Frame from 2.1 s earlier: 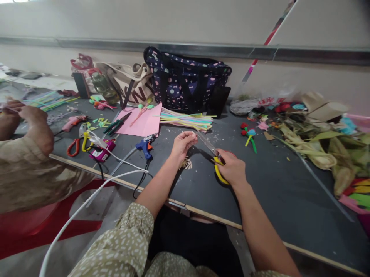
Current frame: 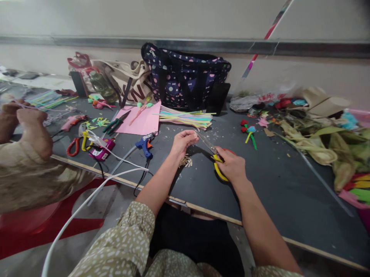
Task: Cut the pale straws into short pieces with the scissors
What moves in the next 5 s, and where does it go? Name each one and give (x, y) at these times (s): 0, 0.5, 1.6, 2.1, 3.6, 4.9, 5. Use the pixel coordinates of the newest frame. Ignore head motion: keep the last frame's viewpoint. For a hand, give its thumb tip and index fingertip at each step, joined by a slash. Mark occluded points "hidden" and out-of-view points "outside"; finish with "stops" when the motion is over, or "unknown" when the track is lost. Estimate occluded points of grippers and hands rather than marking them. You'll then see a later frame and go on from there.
scissors with yellow and red handles: (214, 151) (226, 147) (246, 174) (247, 181) (220, 149) (205, 150) (204, 151)
short pale straw piece: hidden hidden hidden hidden (195, 130) (187, 129) (187, 129)
left hand: (197, 135)/(194, 134) (191, 134)/(190, 131) (202, 157)/(204, 157) (212, 157)/(213, 157) (195, 131)/(196, 131) (188, 128)/(186, 129) (188, 128)/(186, 130)
right hand: (219, 157)/(216, 148) (226, 155)/(226, 147) (238, 179)/(237, 172) (241, 187)/(236, 178) (219, 156)/(219, 145) (209, 157)/(206, 147) (209, 157)/(205, 147)

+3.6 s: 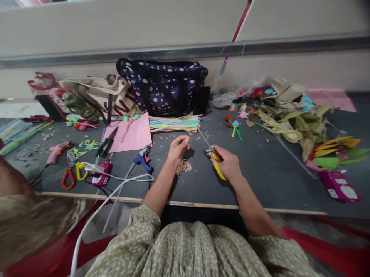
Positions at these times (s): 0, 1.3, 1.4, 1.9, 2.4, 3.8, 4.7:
scissors with yellow and red handles: (213, 151) (200, 154) stops
left hand: (189, 140)/(189, 139) (182, 139)/(180, 140) stops
right hand: (213, 157)/(211, 147) (205, 159)/(200, 151) (205, 159)/(200, 151) (205, 159)/(200, 152) (205, 160)/(199, 153) (206, 157)/(202, 150) (206, 158)/(202, 151)

